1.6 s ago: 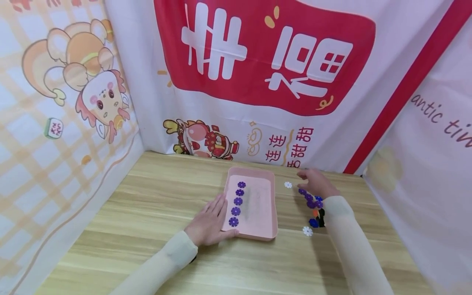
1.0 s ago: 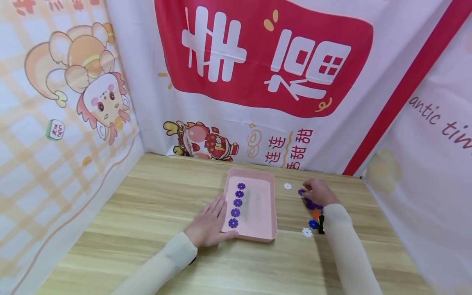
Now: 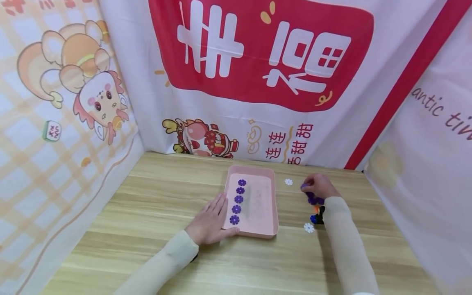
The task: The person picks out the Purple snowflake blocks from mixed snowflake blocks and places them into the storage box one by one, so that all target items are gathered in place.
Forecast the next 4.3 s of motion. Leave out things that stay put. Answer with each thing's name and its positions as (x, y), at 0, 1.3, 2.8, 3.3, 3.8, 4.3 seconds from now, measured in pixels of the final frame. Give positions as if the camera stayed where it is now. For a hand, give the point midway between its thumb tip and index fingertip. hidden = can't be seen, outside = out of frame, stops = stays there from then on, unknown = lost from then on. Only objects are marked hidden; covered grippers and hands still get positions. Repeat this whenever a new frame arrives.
purple snowflake block: (304, 188) (289, 189) (249, 222) stops
right hand: (298, 187) (287, 186) (244, 215) (259, 203) (286, 192) (313, 193)

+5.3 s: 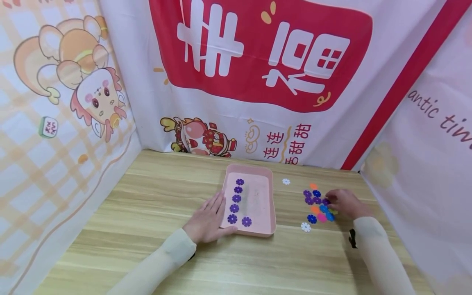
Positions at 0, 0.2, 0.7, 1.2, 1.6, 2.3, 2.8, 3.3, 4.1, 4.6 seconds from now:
purple snowflake block: (327, 202) (326, 201) (328, 201) (330, 204) (324, 200) (286, 197) (260, 206) (251, 210) stops
right hand: (322, 202) (321, 202) (322, 203) (326, 201) (319, 198) (282, 195) (257, 203) (247, 206) (244, 205) (264, 191)

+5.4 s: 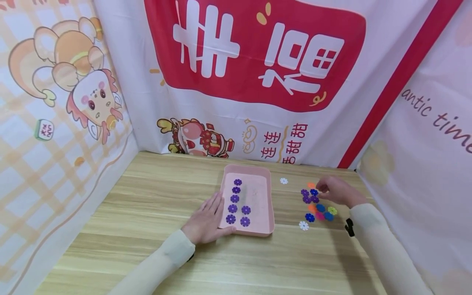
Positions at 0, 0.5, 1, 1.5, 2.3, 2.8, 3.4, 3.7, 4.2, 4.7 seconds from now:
purple snowflake block: (315, 199) (315, 199) (314, 198) (313, 197) (315, 199) (315, 199) (295, 191) (279, 191) (258, 194) (250, 196)
right hand: (312, 193) (312, 199) (310, 200) (310, 198) (311, 200) (313, 198) (292, 189) (276, 189) (255, 192) (247, 192)

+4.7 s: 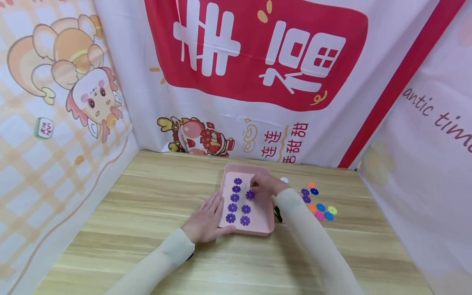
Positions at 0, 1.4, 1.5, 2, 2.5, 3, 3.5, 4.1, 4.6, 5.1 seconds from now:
purple snowflake block: (305, 193) (305, 193) (305, 193) (305, 193) (305, 193) (305, 192) (306, 196) (308, 189) (295, 180) (268, 176)
right hand: (247, 191) (278, 186) (285, 186) (303, 189) (300, 191) (300, 192) (302, 196) (306, 189) (294, 179) (267, 174)

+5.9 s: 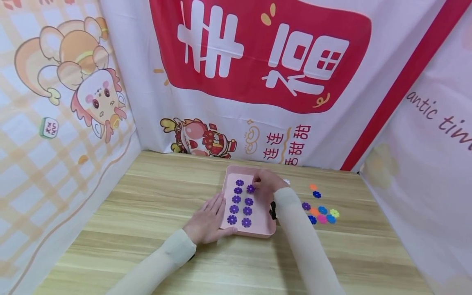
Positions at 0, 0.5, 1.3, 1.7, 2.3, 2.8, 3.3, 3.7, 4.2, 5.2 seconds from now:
purple snowflake block: (306, 206) (306, 206) (306, 206) (306, 206) (306, 206) (305, 206) (306, 205) (306, 204) (299, 190) (254, 179)
right hand: (250, 186) (248, 189) (270, 181) (294, 197) (300, 206) (300, 206) (301, 206) (303, 203) (295, 189) (252, 178)

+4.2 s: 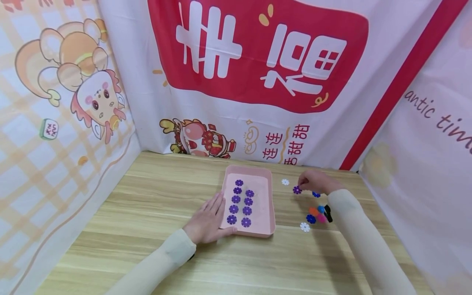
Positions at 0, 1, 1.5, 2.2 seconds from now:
purple snowflake block: (297, 189) (252, 178) (249, 182) (250, 184)
right hand: (295, 188) (251, 178) (247, 181) (249, 182)

